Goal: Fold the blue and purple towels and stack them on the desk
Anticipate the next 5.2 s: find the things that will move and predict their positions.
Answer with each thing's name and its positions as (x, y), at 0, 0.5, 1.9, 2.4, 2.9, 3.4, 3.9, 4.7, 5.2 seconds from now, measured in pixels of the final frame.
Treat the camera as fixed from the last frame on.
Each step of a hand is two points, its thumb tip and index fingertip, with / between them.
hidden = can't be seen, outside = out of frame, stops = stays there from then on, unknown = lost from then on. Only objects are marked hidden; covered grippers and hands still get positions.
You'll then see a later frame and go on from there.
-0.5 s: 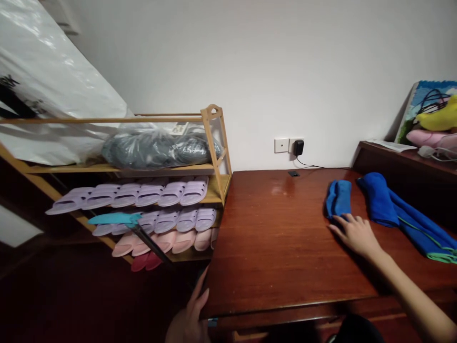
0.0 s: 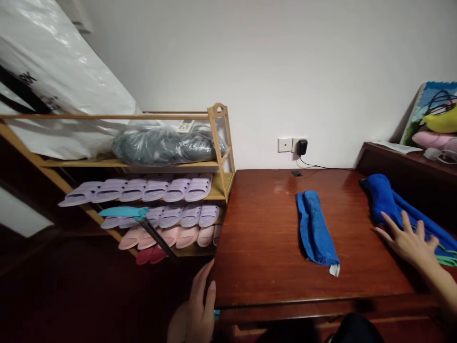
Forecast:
blue towel with white tag: (316, 229) (316, 229) (306, 252) (312, 257) (306, 256) (302, 258) (304, 256) (320, 260) (320, 259)
dark blue towel with green trim: (402, 206) (399, 200) (421, 223) stops
left hand: (212, 281)/(212, 263) (212, 282)/(217, 264) (280, 305)/(291, 297) (303, 288)/(299, 257) (304, 291)/(300, 259) (281, 299)/(283, 266) (255, 274)/(261, 255) (257, 283)/(262, 253) (256, 285)/(262, 253)

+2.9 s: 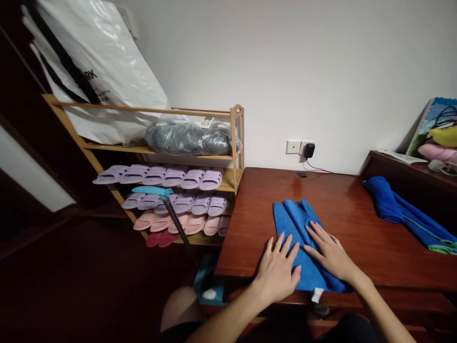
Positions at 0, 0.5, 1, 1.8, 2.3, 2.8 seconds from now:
blue towel with white tag: (306, 245) (302, 247) (304, 245) (318, 252) (318, 245) (318, 248)
left hand: (303, 268)/(301, 243) (282, 272)/(285, 247) (261, 250)/(267, 236) (262, 258)/(268, 235) stops
right hand: (306, 246)/(305, 226) (325, 243)/(322, 231) (345, 238)/(344, 224) (370, 247)/(364, 235) unknown

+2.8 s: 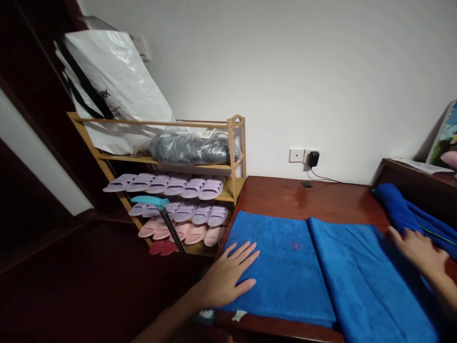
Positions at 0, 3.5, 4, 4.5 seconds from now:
blue towel with white tag: (323, 272) (321, 259) (325, 261) (324, 261)
left hand: (253, 281)/(262, 253) (251, 229)/(248, 215) (249, 257)/(249, 234) (247, 265)/(249, 240)

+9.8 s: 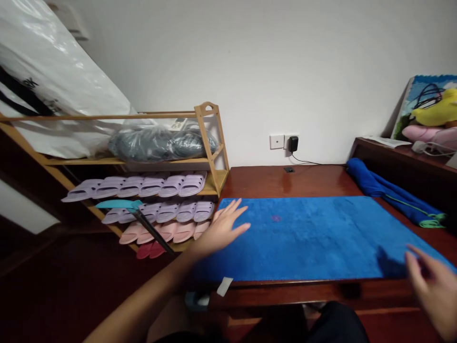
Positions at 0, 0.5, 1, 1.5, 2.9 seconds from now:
blue towel with white tag: (314, 236) (311, 236) (312, 236) (316, 237) (272, 192)
left hand: (247, 225)/(248, 208) (308, 199)/(304, 196) (307, 199)/(305, 198) (309, 189)/(309, 188) (223, 145)/(229, 143)
right hand: (410, 259)/(414, 244) (321, 291)/(326, 268) (334, 292)/(331, 272) unknown

